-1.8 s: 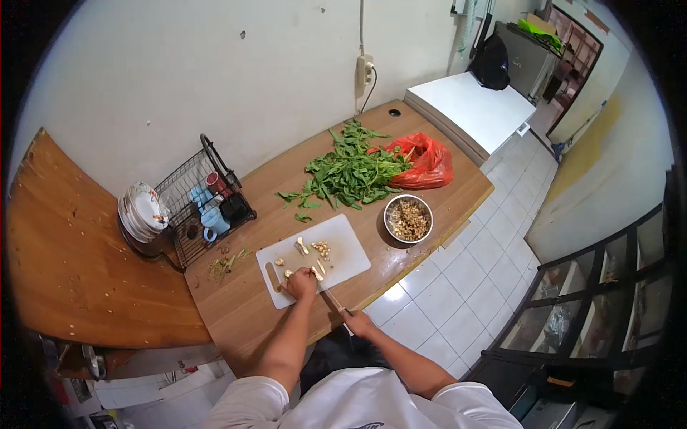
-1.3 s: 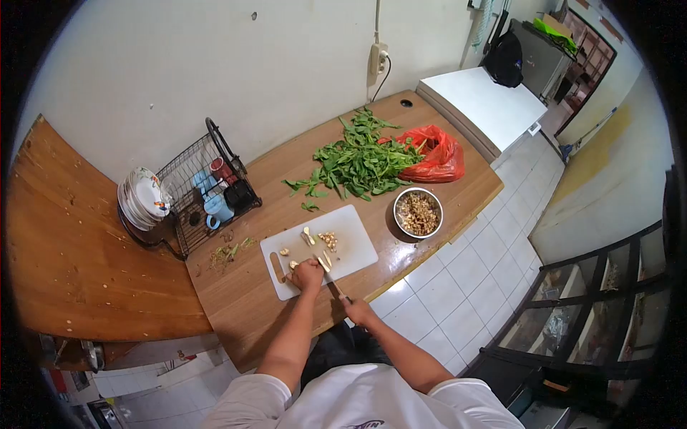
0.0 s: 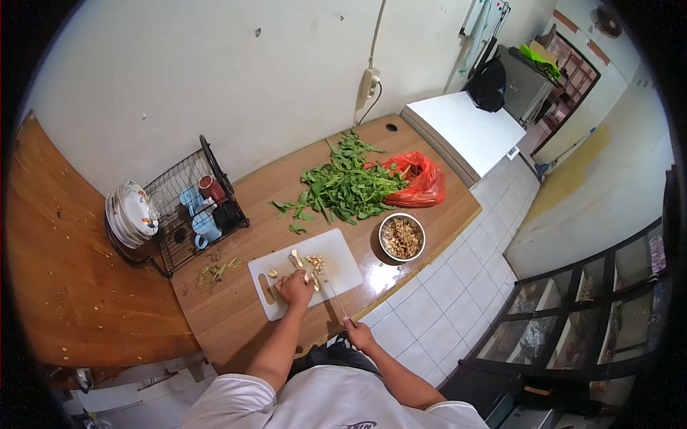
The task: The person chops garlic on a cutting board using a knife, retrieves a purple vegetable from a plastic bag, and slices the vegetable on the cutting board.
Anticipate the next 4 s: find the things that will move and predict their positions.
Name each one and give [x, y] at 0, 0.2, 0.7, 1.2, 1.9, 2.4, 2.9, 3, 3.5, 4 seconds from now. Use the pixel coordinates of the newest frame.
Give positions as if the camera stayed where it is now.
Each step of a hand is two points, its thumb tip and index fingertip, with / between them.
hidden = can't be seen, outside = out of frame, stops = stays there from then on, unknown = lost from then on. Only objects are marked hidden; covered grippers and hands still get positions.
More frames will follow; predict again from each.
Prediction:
peeled garlic clove: [308, 278] [309, 278] [310, 281] [294, 280] [293, 289] [312, 285] stops
left hand: [311, 281]/[305, 274] [313, 283]/[308, 275] [314, 285]/[311, 281] [296, 283]/[294, 278] [297, 291]/[294, 287] [315, 286]/[313, 284] [313, 286]/[312, 285] [312, 287]/[310, 286] stops

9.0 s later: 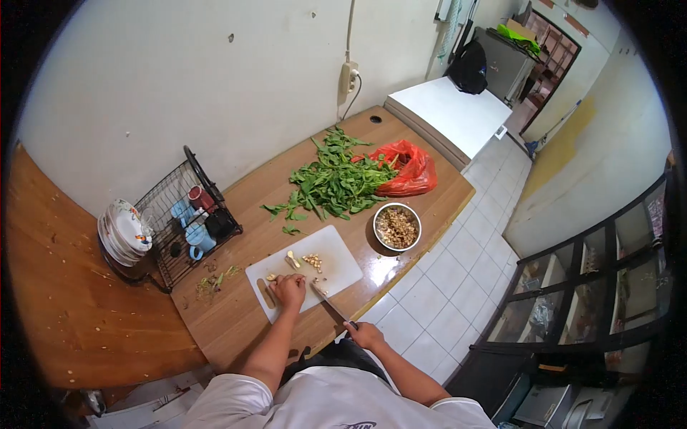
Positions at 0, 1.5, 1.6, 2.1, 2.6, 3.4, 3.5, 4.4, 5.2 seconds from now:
kitchen knife: [334, 308] [349, 291] [351, 287] [361, 294] [355, 297] [342, 295] [342, 294] [336, 301] [335, 296]
peeled garlic clove: [295, 263] hidden hidden [304, 260] [296, 262] [297, 265] [297, 264] [312, 284] [311, 279]
left hand: [303, 280]/[302, 280] [313, 266]/[313, 262] [309, 265]/[308, 261] [306, 266]/[303, 258] [294, 262]/[288, 255] [294, 265]/[297, 259] [295, 268]/[297, 264] [314, 287]/[312, 285] [312, 282]/[310, 281]
right hand: [345, 323]/[353, 336] [364, 309]/[365, 317] [364, 304]/[364, 312] [373, 311]/[376, 323] [368, 310]/[369, 318] [357, 310]/[359, 315] [356, 311]/[358, 314] [349, 313]/[353, 318] [349, 311]/[353, 312]

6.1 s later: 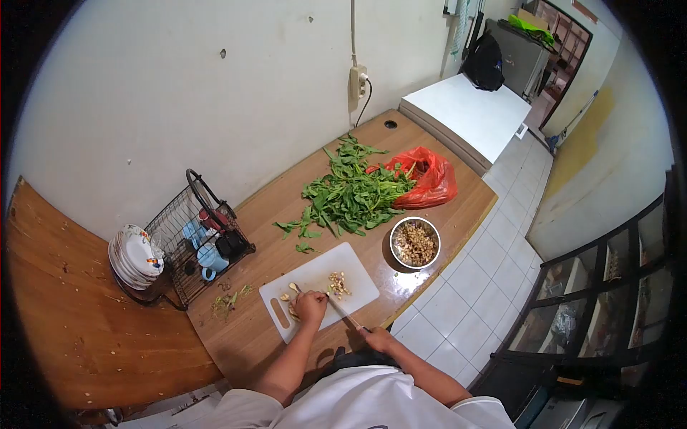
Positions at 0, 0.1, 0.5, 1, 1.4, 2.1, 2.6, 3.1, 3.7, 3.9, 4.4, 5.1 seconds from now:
kitchen knife: [345, 313] [345, 311] [346, 312] [344, 315] [344, 305] [338, 310] [347, 307] [349, 308] [362, 318] [358, 317] [349, 311] [353, 310]
pale garlic piece: hidden hidden hidden hidden hidden hidden hidden [322, 308] [327, 295] [328, 293] hidden hidden
right hand: [357, 327]/[367, 337] [355, 324]/[365, 334] [359, 329]/[370, 337] [357, 329]/[366, 337] [354, 320]/[366, 329] [349, 323]/[363, 331] [359, 324]/[369, 332] [360, 323]/[372, 331] [376, 336]/[386, 344] [371, 333]/[377, 341] [360, 324]/[371, 333] [367, 326]/[377, 332]

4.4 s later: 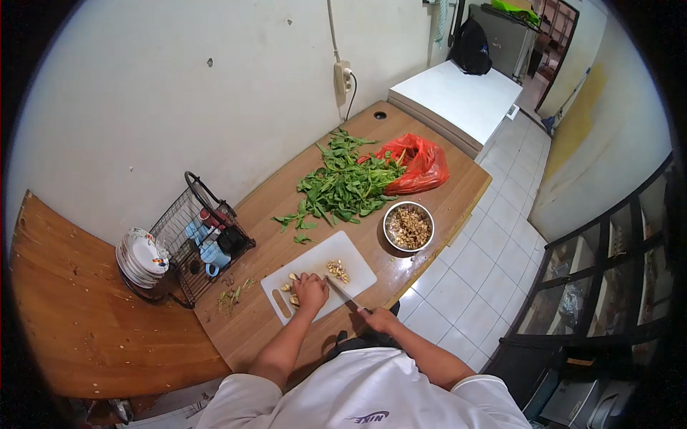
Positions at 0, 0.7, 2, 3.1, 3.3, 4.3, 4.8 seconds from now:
kitchen knife: [347, 297] [350, 296] [356, 301] [346, 309] stops
left hand: [326, 288]/[325, 281] [326, 289]/[325, 286] [327, 298]/[322, 294] stops
right hand: [358, 309]/[370, 318] [364, 310]/[376, 317] [369, 314]/[383, 320] [359, 324]/[366, 336] [357, 327]/[365, 339] [349, 325]/[359, 333] [351, 326]/[362, 337]

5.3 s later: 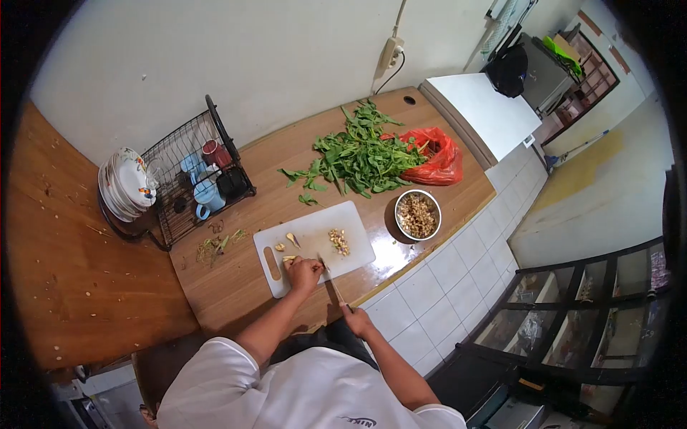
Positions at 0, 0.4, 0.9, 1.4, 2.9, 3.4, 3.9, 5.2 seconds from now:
kitchen knife: [334, 285] [336, 281] [348, 288] [351, 290] [355, 288] [343, 286] [342, 287] [338, 282]
pale garlic piece: [322, 267] [321, 264] [330, 265] [322, 252] [312, 251] stops
left hand: [320, 269]/[319, 268] [320, 269]/[318, 267] [332, 262]/[333, 250] [325, 256]/[321, 254] [325, 270]/[321, 264] [312, 268]/[311, 266] [323, 265]/[321, 263] [320, 269]/[318, 266]
right hand: [340, 303]/[347, 316] [342, 302]/[351, 310] [351, 305]/[363, 310] [358, 313]/[370, 318] [361, 313]/[368, 321] [350, 306]/[358, 314] [351, 306]/[357, 317] [347, 303]/[354, 312]

